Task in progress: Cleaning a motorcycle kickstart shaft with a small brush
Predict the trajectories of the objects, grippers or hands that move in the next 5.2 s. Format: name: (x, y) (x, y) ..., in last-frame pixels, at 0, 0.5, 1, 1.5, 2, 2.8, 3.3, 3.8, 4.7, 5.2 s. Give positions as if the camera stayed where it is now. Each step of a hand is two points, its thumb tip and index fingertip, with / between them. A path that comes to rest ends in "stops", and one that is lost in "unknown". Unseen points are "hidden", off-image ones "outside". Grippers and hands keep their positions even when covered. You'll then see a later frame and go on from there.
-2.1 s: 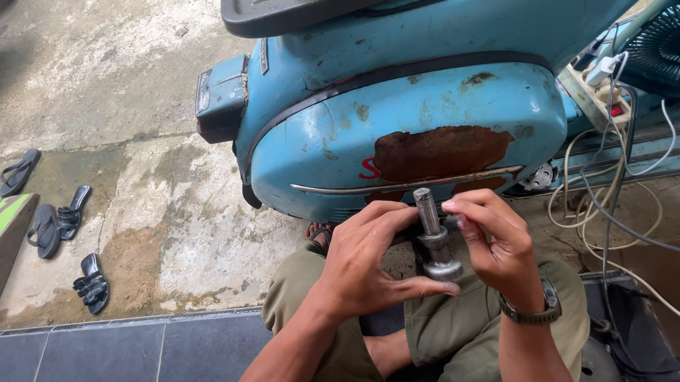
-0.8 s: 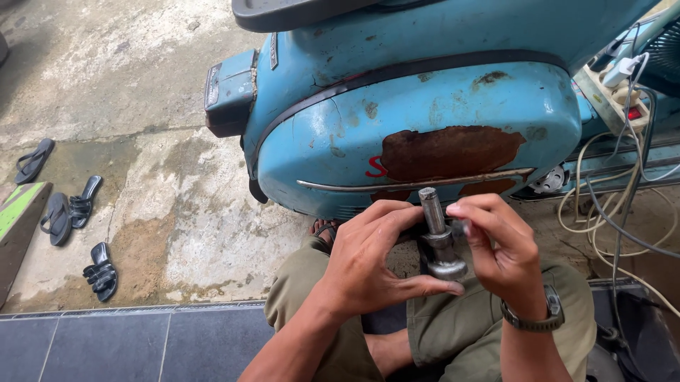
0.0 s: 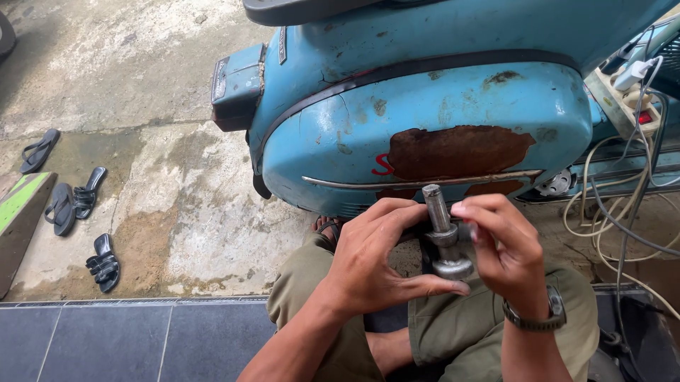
metal kickstart shaft: (444, 235) (437, 230) (435, 227) (438, 229) (433, 229) (432, 228) (429, 224) (424, 221) (421, 218) (423, 227)
red toothbrush: (471, 232) (463, 229) (461, 226) (464, 233) (460, 228) stops
left hand: (467, 295)/(432, 208) (461, 289)/(424, 203) (459, 278)/(425, 197) (458, 279)/(426, 200) (453, 282)/(419, 202) (454, 280)/(421, 201) (450, 274)/(420, 200) (446, 273)/(416, 200) (445, 267)/(413, 196) (443, 277)/(413, 196)
right hand: (477, 220)/(458, 211) (471, 221)/(452, 212) (467, 218)/(451, 208) (472, 226)/(453, 218) (467, 224)/(449, 214) (466, 219)/(450, 208) (460, 230)/(448, 211) (458, 225)/(447, 215) (468, 224)/(451, 211) (461, 231)/(449, 211)

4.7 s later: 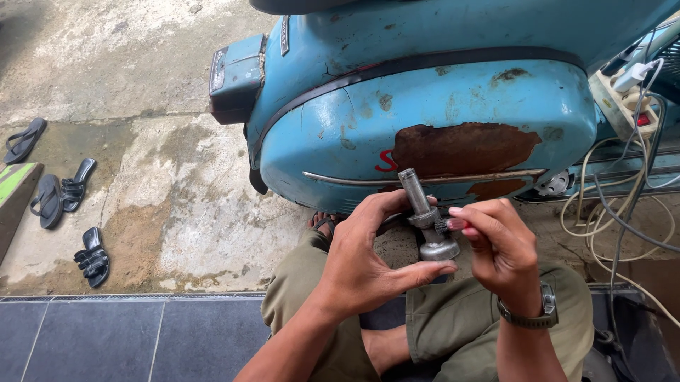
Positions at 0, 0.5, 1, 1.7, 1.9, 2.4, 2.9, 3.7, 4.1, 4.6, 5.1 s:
left hand: (450, 267)/(418, 195) (448, 278)/(419, 194) (450, 280)/(421, 192) (451, 282)/(416, 183) stops

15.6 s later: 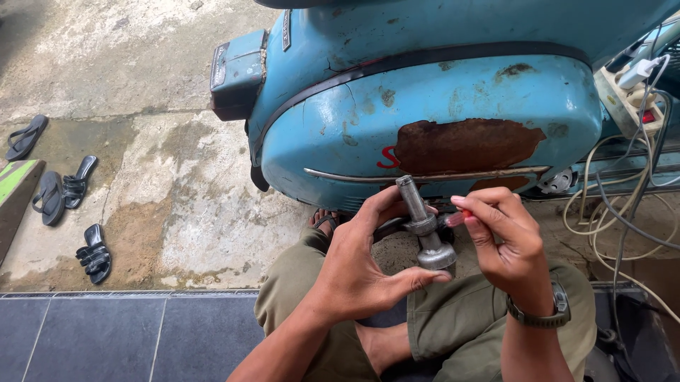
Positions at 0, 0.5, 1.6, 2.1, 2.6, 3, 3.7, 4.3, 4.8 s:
metal kickstart shaft: (422, 224) (419, 224) (431, 205) (424, 200) (422, 180) (423, 148) (422, 137) (408, 130) (409, 167)
red toothbrush: (467, 214) (462, 222) (470, 204) (480, 190) (474, 176) (470, 141) (456, 141) (501, 82) (526, 142)
left hand: (446, 281)/(408, 184) (445, 283)/(406, 186) (465, 255)/(420, 174) (457, 248)/(409, 172) (455, 230)/(407, 153) (459, 201)/(408, 110) (452, 192)/(407, 95) (436, 168)/(395, 101) (405, 217)/(413, 138)
right hand: (469, 216)/(455, 199) (464, 223)/(453, 204) (480, 203)/(458, 187) (492, 193)/(468, 172) (492, 177)/(464, 159) (489, 141)/(460, 121) (490, 140)/(456, 123) (499, 95)/(477, 71) (534, 158)/(504, 153)

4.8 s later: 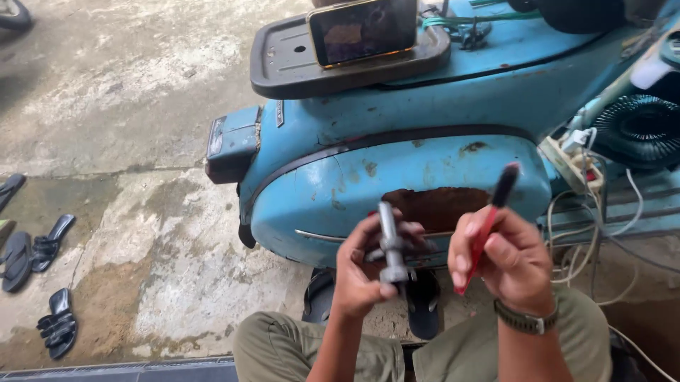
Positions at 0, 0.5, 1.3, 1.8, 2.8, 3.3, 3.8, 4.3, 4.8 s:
metal kickstart shaft: (392, 244) (423, 282) (442, 308) (439, 304) (445, 311) (423, 282) (418, 282) stops
red toothbrush: (486, 228) (513, 249) (505, 270) (505, 266) (512, 274) (501, 246) (463, 259) (458, 269) (462, 267)
left hand: (391, 292)/(394, 216) (400, 316)/(444, 256) (432, 352)/(452, 275) (430, 345)/(448, 270) (433, 358)/(450, 274) (451, 334)/(412, 258) (451, 329)/(405, 259) (450, 333)/(405, 261) (450, 335)/(402, 260)
right hand: (493, 242)/(469, 236) (516, 261)/(502, 270) (514, 272)/(501, 281) (513, 266)/(500, 278) (522, 275)/(507, 284) (501, 258)/(493, 238) (473, 261)/(458, 250) (467, 271)/(451, 258) (472, 267)/(457, 255)

